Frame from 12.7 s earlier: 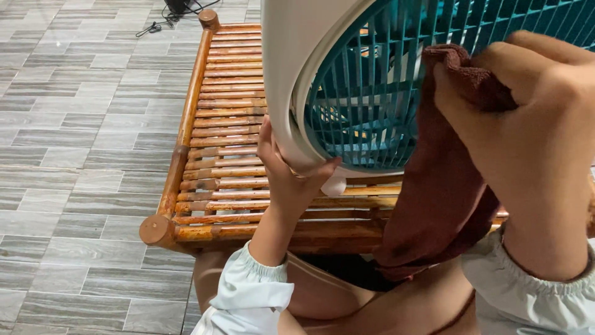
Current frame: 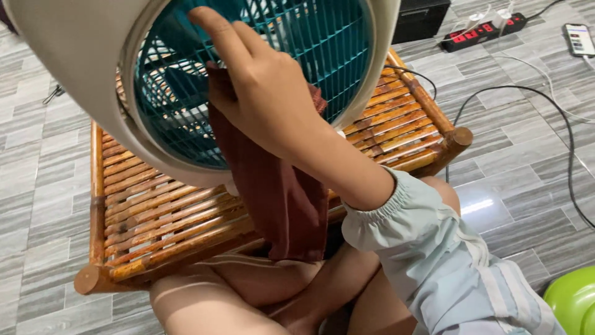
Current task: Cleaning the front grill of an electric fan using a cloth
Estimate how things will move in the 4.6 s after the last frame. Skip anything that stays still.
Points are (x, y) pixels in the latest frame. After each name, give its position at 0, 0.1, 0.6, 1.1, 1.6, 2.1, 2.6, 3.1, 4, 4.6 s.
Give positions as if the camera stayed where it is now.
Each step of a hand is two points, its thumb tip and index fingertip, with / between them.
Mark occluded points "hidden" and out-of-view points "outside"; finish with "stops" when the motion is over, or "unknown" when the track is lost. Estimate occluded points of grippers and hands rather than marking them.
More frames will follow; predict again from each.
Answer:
dark maroon cloth: (279, 181) (278, 186) (270, 180) (267, 183) (266, 165) (261, 169) (262, 165) (259, 164) (277, 157) (271, 168)
right hand: (219, 70)/(199, 13) (218, 77)/(201, 17) (222, 80)/(188, 19) (231, 83)/(228, 73) (233, 61)/(247, 71) (230, 74)/(245, 88) (232, 81)/(231, 75) (224, 68)/(229, 70) (262, 86)/(271, 80) (263, 79)/(272, 81)

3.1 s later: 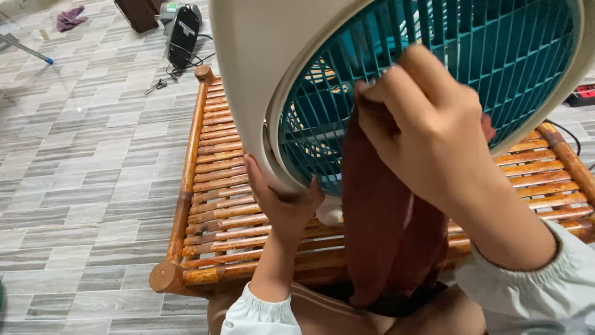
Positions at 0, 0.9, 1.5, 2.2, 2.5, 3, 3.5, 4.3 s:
dark maroon cloth: (386, 209) (399, 203) (385, 212) (380, 211) (393, 216) (409, 216) (402, 213) (402, 222)
left hand: (314, 177)/(250, 161) (316, 176)/(254, 160) (315, 180)/(254, 161) (314, 182)/(254, 163) (313, 184)/(248, 165) (311, 187)/(245, 161) stops
right hand: (363, 95)/(377, 100) (394, 119)/(417, 116) (395, 112)/(415, 116) (377, 107)/(379, 88) (381, 113)/(380, 92) (375, 109)/(377, 88) (370, 100)/(370, 77) (371, 112)/(366, 95)

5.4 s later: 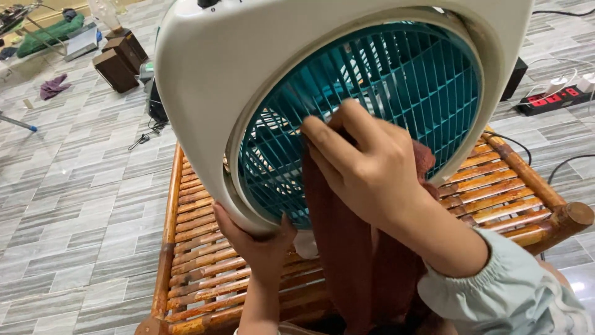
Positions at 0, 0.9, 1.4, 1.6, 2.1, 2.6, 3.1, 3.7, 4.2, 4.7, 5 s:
dark maroon cloth: (361, 244) (354, 242) (360, 255) (361, 248) (353, 248) (353, 244) (344, 235) (349, 240) (349, 243) (352, 226) (351, 227)
right hand: (316, 133)/(309, 121) (319, 134)/(312, 122) (328, 147)/(322, 134) (326, 144)/(321, 133) (329, 153)/(330, 149) (331, 151)/(329, 141) (314, 129)/(311, 117) (326, 143)/(321, 132) (324, 144)/(319, 133) (345, 142)/(347, 133) (340, 143)/(346, 130)

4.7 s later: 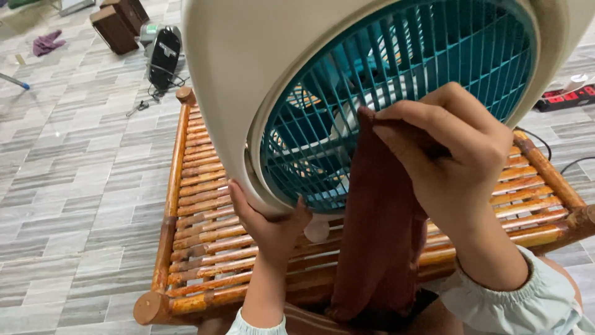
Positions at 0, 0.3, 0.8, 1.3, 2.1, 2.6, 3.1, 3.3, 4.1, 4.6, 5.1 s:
dark maroon cloth: (381, 216) (380, 216) (380, 216) (377, 220) (379, 216) (380, 223) (375, 225) (372, 223) (380, 229) (379, 220) (358, 227)
left hand: (300, 197)/(233, 184) (301, 197)/(233, 187) (301, 197)/(236, 187) (301, 197)/(232, 184) (306, 200)/(236, 180) (306, 199)/(237, 184) (304, 196)/(238, 183) (302, 196)/(235, 184) (302, 202)/(234, 175) (301, 204)/(242, 174) (299, 200)/(230, 185)
right hand: (380, 125)/(386, 114) (374, 125)/(385, 111) (371, 113)/(378, 104) (369, 118)/(370, 111) (366, 108)/(366, 102) (372, 116)/(370, 111) (380, 117)/(382, 105) (372, 107)/(372, 98) (370, 128)/(370, 112) (357, 109)/(360, 97) (356, 136)/(361, 108)

